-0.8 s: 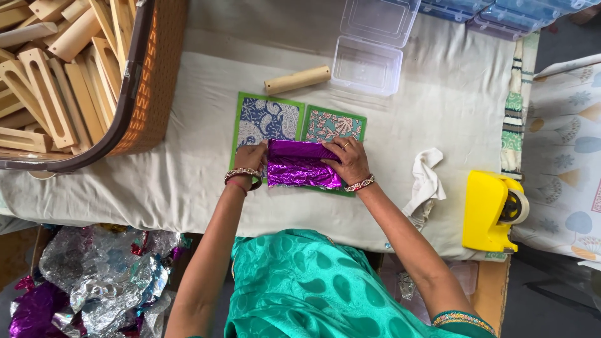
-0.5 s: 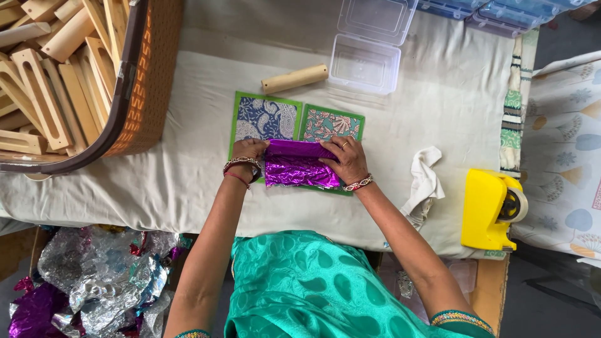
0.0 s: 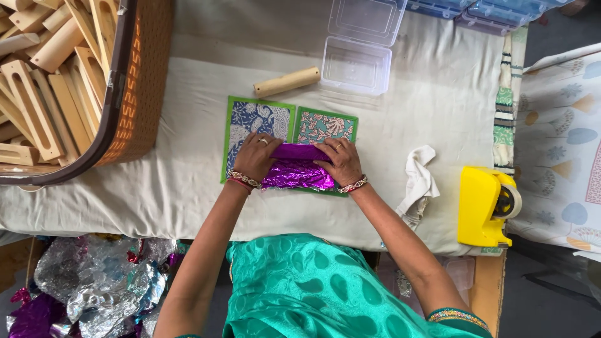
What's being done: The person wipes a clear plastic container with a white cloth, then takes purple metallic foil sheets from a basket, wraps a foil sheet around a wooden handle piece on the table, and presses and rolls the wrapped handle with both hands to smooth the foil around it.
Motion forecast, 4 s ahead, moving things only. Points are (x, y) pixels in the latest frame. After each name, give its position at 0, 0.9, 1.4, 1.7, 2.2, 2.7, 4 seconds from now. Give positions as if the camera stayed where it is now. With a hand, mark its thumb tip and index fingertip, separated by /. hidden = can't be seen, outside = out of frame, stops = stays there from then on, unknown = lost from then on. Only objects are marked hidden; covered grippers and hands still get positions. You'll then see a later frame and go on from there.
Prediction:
purple metallic foil sheet around a wooden handle: (298, 166) (296, 168) (297, 169) (300, 169) (298, 172) (297, 177) (298, 181)
left hand: (275, 159)/(280, 139) (256, 156)/(259, 141) (278, 170)/(277, 153) (278, 175)/(278, 159) (275, 185)/(276, 171) (276, 183)/(268, 164) (266, 191)/(266, 172)
right hand: (315, 164)/(317, 144) (319, 169)/(324, 158) (318, 168)/(324, 153) (319, 168)/(324, 160) (320, 181)/(322, 161) (319, 189)/(323, 174) (335, 194)/(350, 167)

